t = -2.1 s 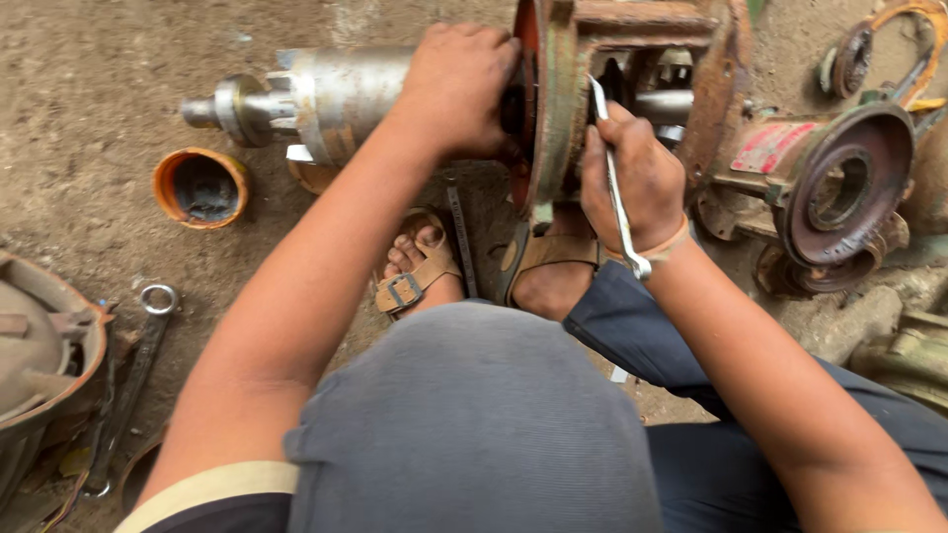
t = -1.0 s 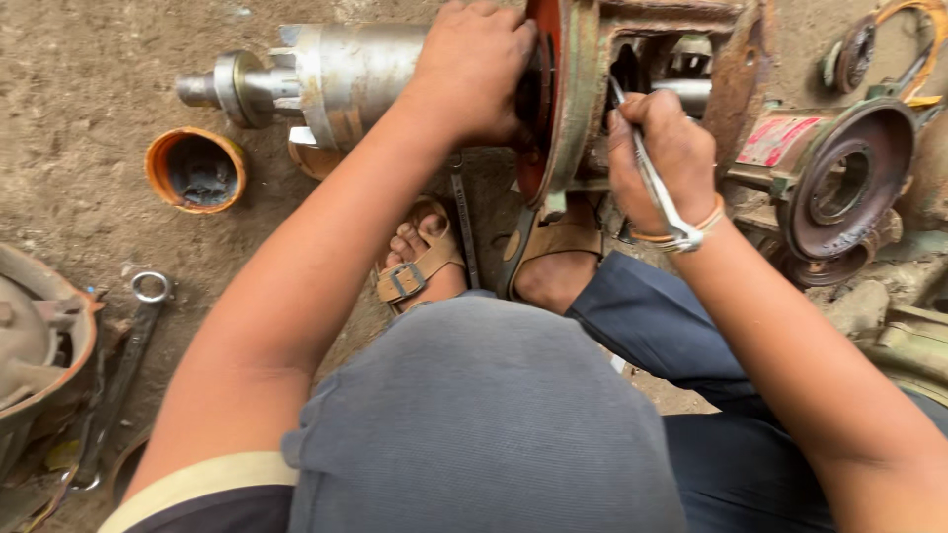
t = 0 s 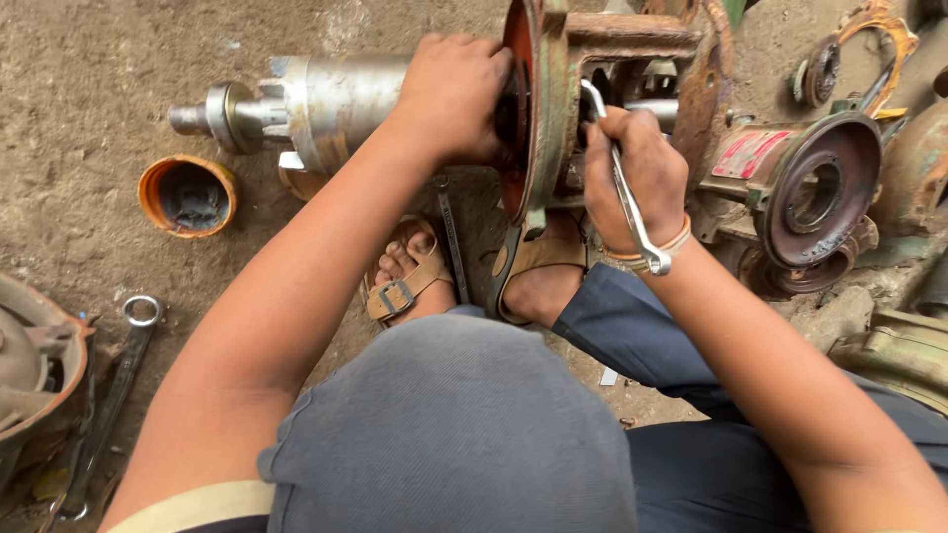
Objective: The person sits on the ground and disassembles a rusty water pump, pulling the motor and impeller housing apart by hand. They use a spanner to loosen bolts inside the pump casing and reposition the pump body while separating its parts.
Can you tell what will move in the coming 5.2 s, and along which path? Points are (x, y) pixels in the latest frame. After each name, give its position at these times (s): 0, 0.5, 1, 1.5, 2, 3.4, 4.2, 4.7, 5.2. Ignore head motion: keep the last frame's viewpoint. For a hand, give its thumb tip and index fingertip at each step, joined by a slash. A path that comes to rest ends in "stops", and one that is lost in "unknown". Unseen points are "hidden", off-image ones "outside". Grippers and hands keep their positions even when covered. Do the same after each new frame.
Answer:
silver offset ring spanner: (624, 185) (610, 192) (679, 138) (602, 196) (659, 133) (609, 188) (613, 194) (604, 189) (647, 165)
left hand: (505, 158)/(494, 75) (505, 168)/(491, 76) (500, 155)/(491, 72) (500, 164)/(490, 74) (494, 163)/(497, 53) (490, 158)/(493, 63) (511, 167)/(500, 73) (509, 168)/(495, 70) (510, 156)/(502, 76)
right hand: (596, 132)/(609, 129) (588, 143)/(601, 137) (622, 91)/(628, 97) (583, 150)/(591, 140) (610, 69)/(622, 65) (587, 140)/(594, 127) (588, 145)/(593, 137) (587, 146)/(590, 135) (598, 104)/(603, 95)

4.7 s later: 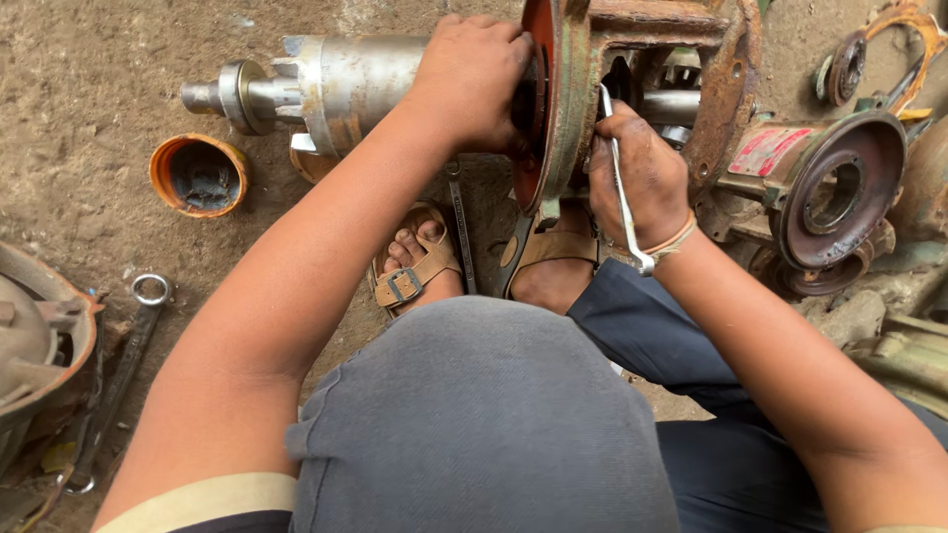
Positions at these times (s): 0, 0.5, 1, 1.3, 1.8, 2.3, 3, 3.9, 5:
rusty pump housing with steel rotor and shaft: (536, 101) (557, 84) (534, 100) (527, 98) (521, 103) (528, 98) (512, 69) (525, 74) (534, 56)
silver offset ring spanner: (619, 181) (660, 157) (634, 179) (639, 172) (641, 181) (628, 177) (665, 118) (650, 119) outside
left hand: (522, 157)/(512, 56) (523, 145)/(518, 63) (519, 157)/(511, 60) (517, 156)/(510, 56) (507, 139)/(511, 55) (514, 152)/(508, 52) (518, 134)/(505, 17) (525, 147)/(515, 16) (526, 133)/outside
right hand: (603, 137)/(608, 125) (616, 94)/(622, 85) (613, 128)/(619, 118) (611, 102)/(609, 98) (612, 127)/(618, 114) (605, 124)/(607, 117) (632, 67)/(637, 56) (608, 78)/(615, 62) outside

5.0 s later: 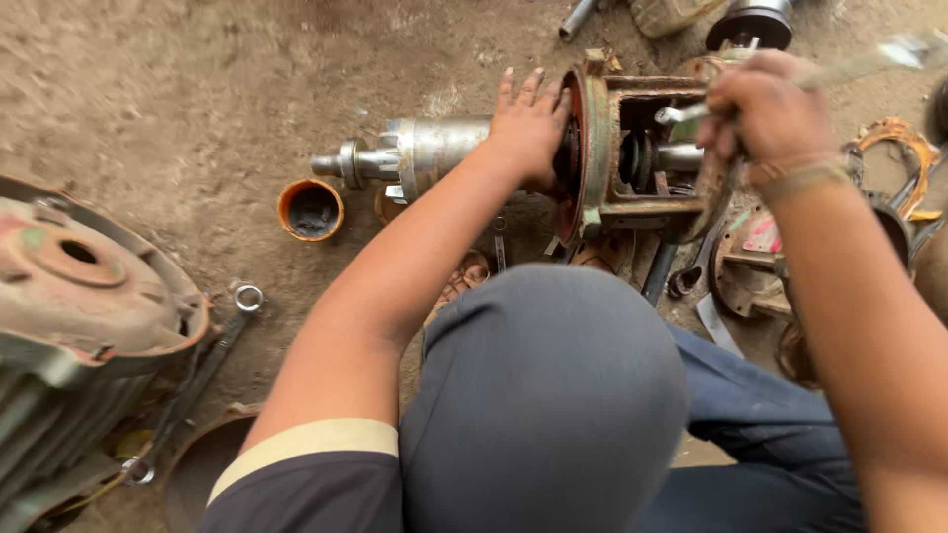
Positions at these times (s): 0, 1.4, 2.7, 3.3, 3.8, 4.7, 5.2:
rusty pump housing with steel rotor and shaft: (570, 152) (554, 171) (580, 164) (591, 143) (591, 143) (502, 164) (466, 189)
silver offset ring spanner: (800, 81) (563, 247) stops
dark steel double ring spanner: (499, 244) (495, 286) (558, 253) (514, 314) stops
long steel bolt: hidden (330, 334) (330, 334) (330, 334) hidden hidden (564, 208)
left hand: (563, 201)/(566, 91) (344, 214)/(323, 178) (485, 217)/(486, 132) (294, 345)/(298, 336) (353, 337)/(347, 334) (609, 172)/(610, 154) (653, 166)/(643, 129)
right hand: (716, 98)/(711, 98) (485, 309)/(504, 306) (551, 290)/(554, 291) (561, 330)/(570, 321) (571, 314)/(575, 301) (660, 168)/(645, 173) (683, 181)/(673, 170)

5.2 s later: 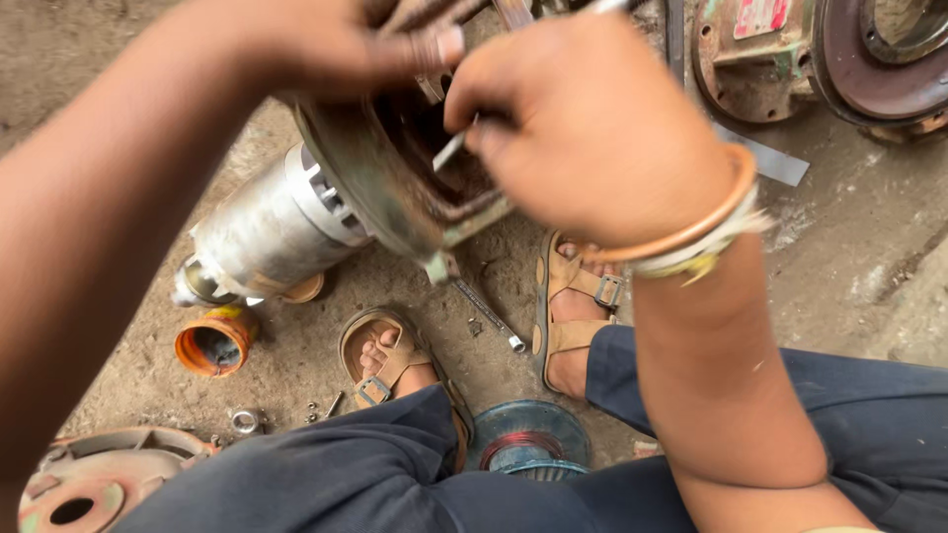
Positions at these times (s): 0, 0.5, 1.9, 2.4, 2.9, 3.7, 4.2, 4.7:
rusty pump housing with steel rotor and shaft: (363, 170) (382, 189) hidden hidden (416, 158) (496, 57) (478, 69) (459, 81)
long steel bolt: (450, 150) (476, 130) hidden hidden hidden hidden hidden hidden
left hand: (468, 81)/(442, 8) (459, 107)/(427, 55) unknown
right hand: (480, 126)/(458, 115) (504, 178)/(489, 162) (497, 181)/(506, 160) (493, 178)/(490, 139) (496, 161)/(502, 160) (567, 130)/(542, 104) (569, 135)/(549, 114) (537, 139)/(523, 125)

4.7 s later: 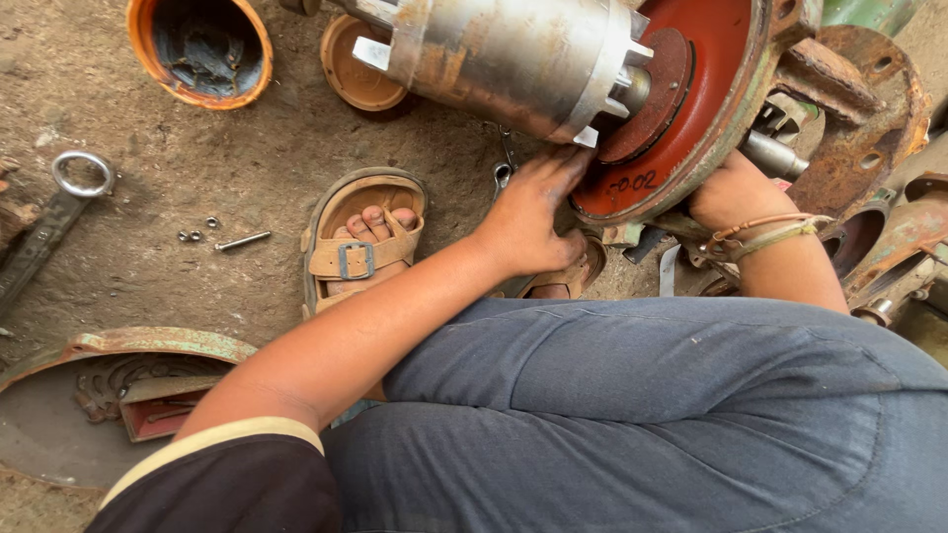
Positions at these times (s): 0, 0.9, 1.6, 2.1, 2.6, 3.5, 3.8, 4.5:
rusty pump housing with steel rotor and shaft: (652, 92) (629, 125) (638, 88) (670, 125) (647, 128) (626, 90) stops
silver offset ring spanner: (507, 145) (507, 145) (507, 145) (507, 145) (486, 173) (730, 169) (733, 141) (685, 151)
left hand: (578, 235)/(591, 142) (574, 198)/(583, 130) (566, 191)/(583, 116) (562, 191)/(552, 169) (659, 85)/(623, 60) (669, 139)/(694, 44) (655, 170)/(696, 46) (650, 167)/(688, 32)
right hand: (652, 183)/(646, 163) (616, 136)/(616, 128) (600, 96)/(603, 99) (598, 277)/(596, 267) (470, 210)/(484, 207) (709, 166)/(692, 177) (713, 141)/(695, 146) (657, 196)/(678, 181)

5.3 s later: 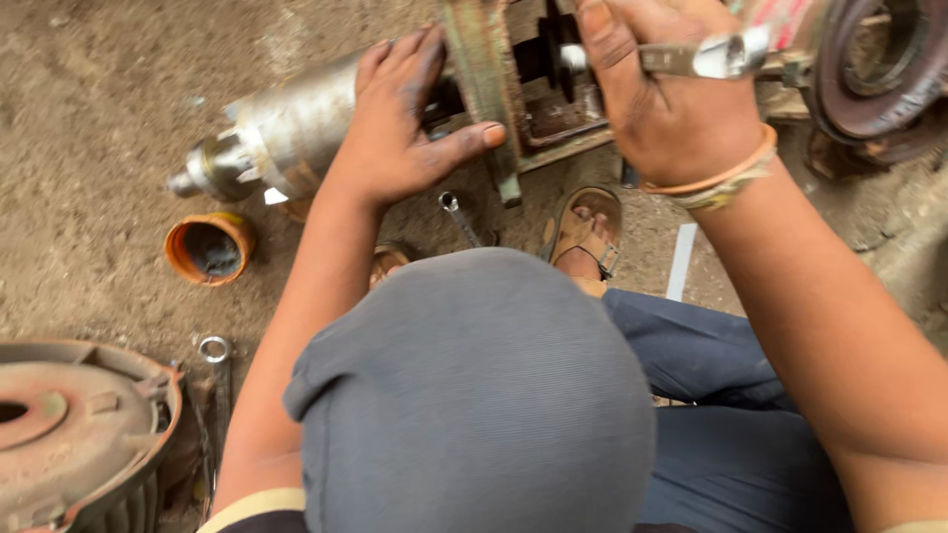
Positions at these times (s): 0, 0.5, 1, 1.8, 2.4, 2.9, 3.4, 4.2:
silver offset ring spanner: (659, 58) (567, 32) outside outside outside outside (654, 30) outside
left hand: (497, 140)/(445, 24) (496, 155)/(446, 16) (504, 157)/(449, 24) outside outside outside (428, 62)/(431, 23) (452, 97)/(450, 50)
right hand: (595, 2)/(596, 29) (548, 19)/(542, 29) (536, 20)/(551, 18) (593, 11)/(597, 14) outside outside (586, 24)/(578, 30) outside/(524, 5)

